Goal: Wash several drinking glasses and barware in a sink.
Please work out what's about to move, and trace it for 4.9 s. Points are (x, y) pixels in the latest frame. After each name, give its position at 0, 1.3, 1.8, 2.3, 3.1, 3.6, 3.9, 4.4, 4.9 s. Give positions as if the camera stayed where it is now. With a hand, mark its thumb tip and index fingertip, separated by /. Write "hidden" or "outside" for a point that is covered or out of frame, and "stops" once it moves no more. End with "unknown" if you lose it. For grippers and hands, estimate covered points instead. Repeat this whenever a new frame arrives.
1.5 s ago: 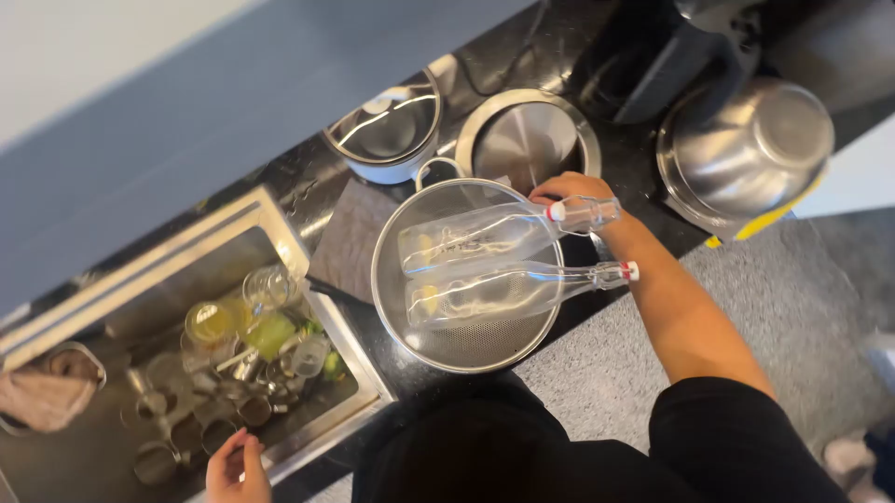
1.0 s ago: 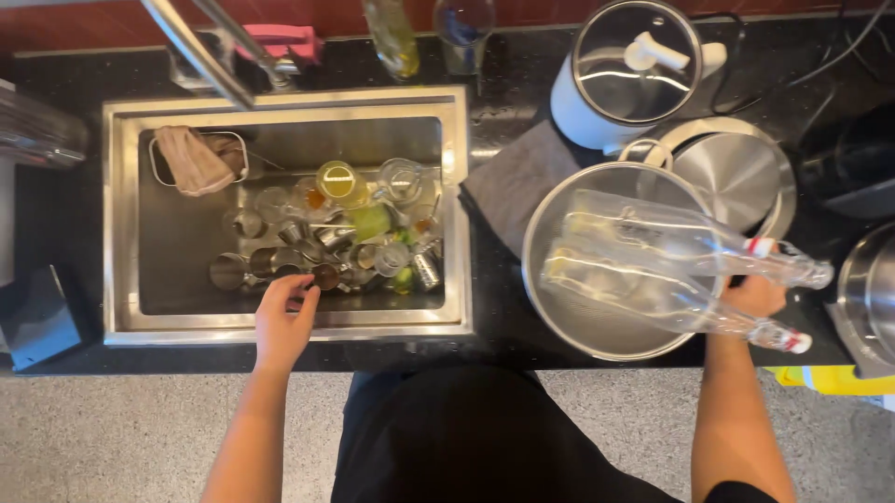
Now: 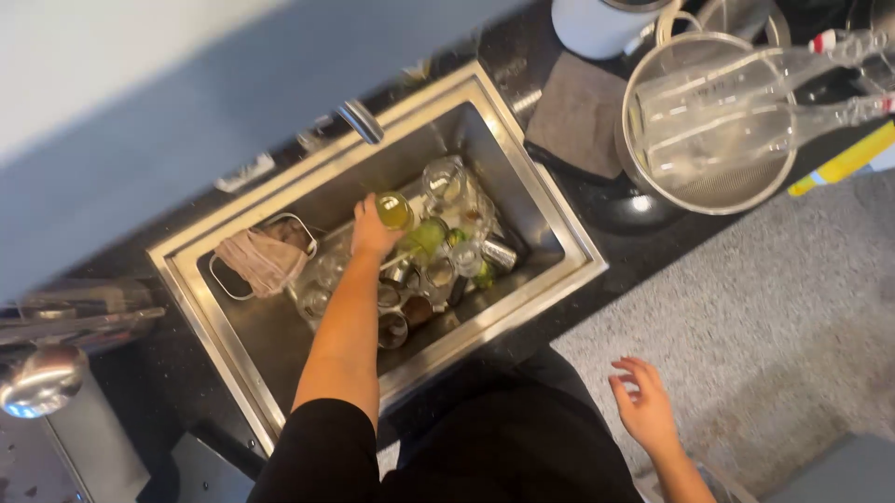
tall ribbed drinking glass: (393, 214) (381, 224) (375, 227) (370, 226) (373, 273) (377, 300) (378, 310) (324, 342) (276, 362)
left hand: (407, 233)/(372, 193) (398, 235)/(362, 213) (391, 239)/(358, 220) (384, 233)/(349, 217) (374, 256)/(352, 242) (384, 259)/(367, 270) (371, 268)/(376, 283) (310, 316)/(319, 312) (258, 331)/(281, 327)
right hand: (612, 377)/(615, 361) (531, 276)/(534, 274) (530, 282)/(533, 282) (531, 283)/(533, 284) (532, 282)/(535, 281) (528, 277)/(530, 276) (512, 274)/(516, 272) (207, 186)/(210, 164) (107, 165)/(131, 151)

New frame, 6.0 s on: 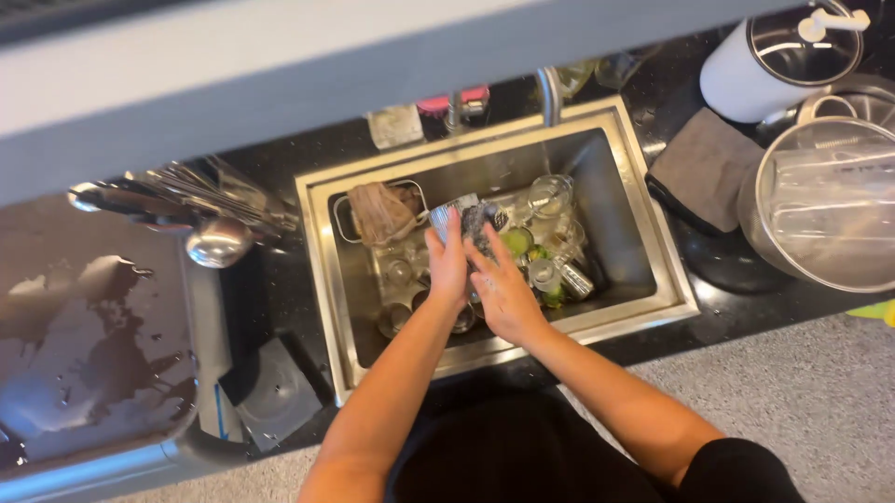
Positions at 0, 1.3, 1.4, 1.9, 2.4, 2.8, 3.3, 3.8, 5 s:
tall ribbed drinking glass: (459, 226) (496, 249) (489, 254) (476, 256) (484, 254) (487, 249) (487, 252) (485, 251) (496, 234)
dark scouring sponge: (478, 224) (511, 217) (502, 210) (486, 230) (492, 232) (496, 228) (495, 233) (494, 233) (519, 248)
left hand: (450, 216)/(450, 223) (492, 223)/(482, 213) (482, 233)/(491, 223) (450, 235)/(471, 226) (458, 232)/(478, 222) (464, 230)/(482, 219) (465, 233)/(482, 224) (465, 233)/(480, 226) (474, 217)/(482, 199)
right hand: (475, 267)/(470, 232) (519, 215)/(515, 183) (513, 223)/(509, 187) (677, 176)/(712, 161) (883, 279)/outside (796, 272)/(818, 233) (721, 326)/(733, 301) (738, 246)/(751, 208) (531, 226)/(516, 233)

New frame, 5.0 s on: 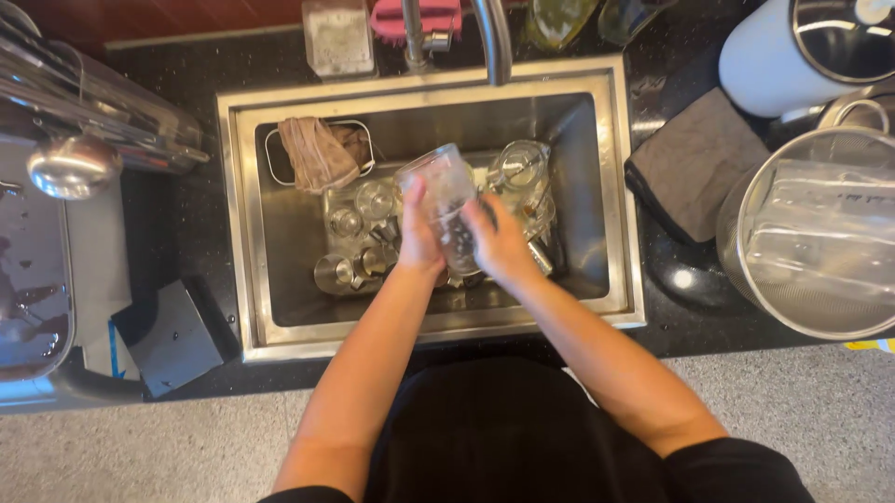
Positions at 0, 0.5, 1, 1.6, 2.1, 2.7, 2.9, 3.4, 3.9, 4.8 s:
tall ribbed drinking glass: (446, 207) (465, 218) (451, 213) (455, 217) (468, 210) (475, 226) (472, 233) (463, 237) (442, 241) (440, 231)
dark scouring sponge: (475, 224) (502, 206) (482, 228) (491, 223) (492, 206) (487, 207) (480, 219) (477, 244) (472, 245) (466, 247)
left hand: (419, 184)/(437, 162) (459, 195)/(454, 178) (435, 208)/(440, 171) (438, 205)/(446, 180) (477, 216)/(461, 187) (495, 254)/(460, 200) (483, 263)/(458, 202) (458, 268)/(450, 205) (461, 271)/(491, 222) (444, 255)/(457, 206)
right hand: (484, 203)/(473, 206) (487, 192)/(488, 194) (488, 201)/(466, 202) (488, 208)/(479, 190) (505, 190)/(486, 175) (492, 210)/(502, 193) (478, 246)/(478, 231) (489, 267)/(466, 241) (464, 269)/(457, 257) (468, 271)/(464, 236)

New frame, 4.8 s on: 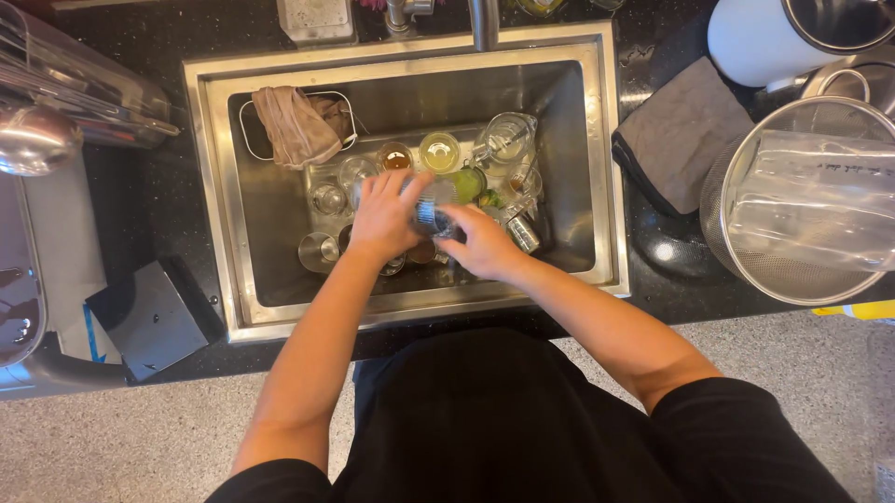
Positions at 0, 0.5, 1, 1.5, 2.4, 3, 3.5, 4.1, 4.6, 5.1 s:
tall ribbed drinking glass: (413, 204) (408, 231) (411, 200) (449, 152) (485, 142) (471, 122) (461, 142) (471, 167) (494, 154) (490, 121)
dark scouring sponge: (439, 221) (355, 55) hidden hidden (311, 27) stops
left hand: (418, 229)/(430, 177) (403, 203)/(376, 180) (376, 155)/(418, 163) (411, 100)/(440, 104) (497, 174)/(480, 108) (477, 89)/(460, 69) (401, 119)/(402, 114) (470, 215)/(445, 163) (514, 195)/(485, 143) (521, 149)/(473, 114)
right hand: (442, 246)/(438, 209) (349, 58)/(360, 30) (425, 26)/(431, 14) (461, 128)/(455, 110) (480, 112)/(504, 99) (512, 124)/(466, 133) (465, 160)/(500, 103) (457, 186)/(475, 124) (470, 181)/(505, 112) (467, 182)/(489, 129)

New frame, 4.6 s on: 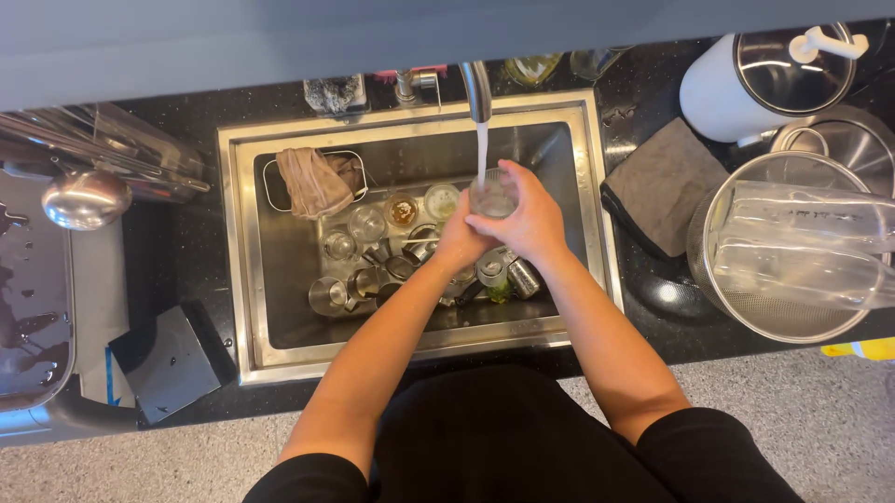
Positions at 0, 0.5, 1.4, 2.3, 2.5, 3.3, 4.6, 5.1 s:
tall ribbed drinking glass: (492, 200) (488, 171) (463, 249) (487, 209) (483, 210) (478, 201) (475, 243) (473, 222)
left hand: (512, 237)/(484, 190) (516, 196)/(472, 165) (457, 199)/(432, 213) (468, 199)/(468, 198) (472, 189)/(469, 189) (470, 189)/(457, 180) (470, 235)/(476, 233) (470, 215)/(473, 219)
right hand: (470, 224)/(501, 164) (468, 225)/(487, 177) (464, 233)/(444, 260) (475, 223)/(493, 184) (475, 226)/(491, 185) (459, 232)/(469, 195) (463, 265)/(475, 216) (460, 253)/(484, 219)

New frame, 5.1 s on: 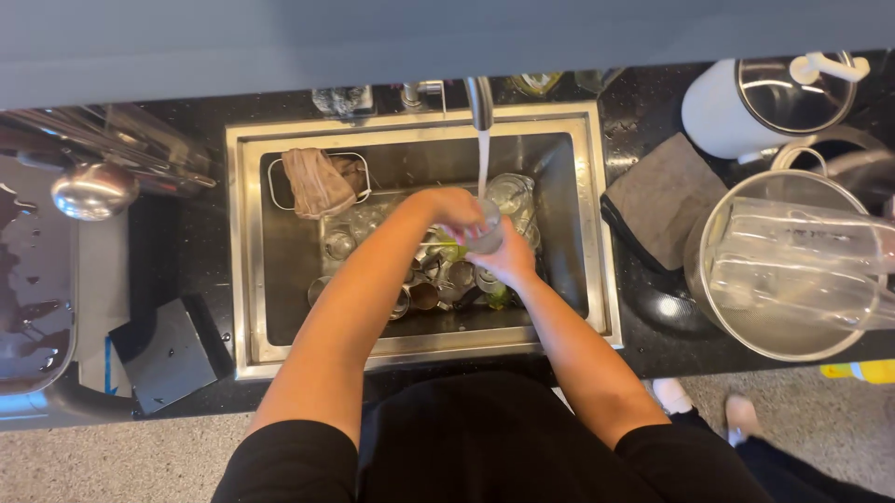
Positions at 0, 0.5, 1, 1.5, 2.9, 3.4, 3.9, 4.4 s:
tall ribbed drinking glass: (482, 228) (498, 233) (488, 236) (478, 239) (475, 230) (497, 183) (509, 190) (484, 185)
left hand: (480, 221)/(483, 224) (508, 268)/(503, 221) (508, 224)/(491, 220) (464, 188)/(456, 187) (493, 181)/(463, 165) (511, 215)/(480, 155) (508, 216)/(478, 156) (499, 213)/(460, 155)
right hand: (468, 258)/(494, 225) (493, 236)/(494, 219) (474, 255)/(480, 241) (497, 214)/(468, 231) (484, 196)/(463, 215) (479, 209)/(497, 170) (485, 203)/(508, 177) (470, 216)/(486, 171)

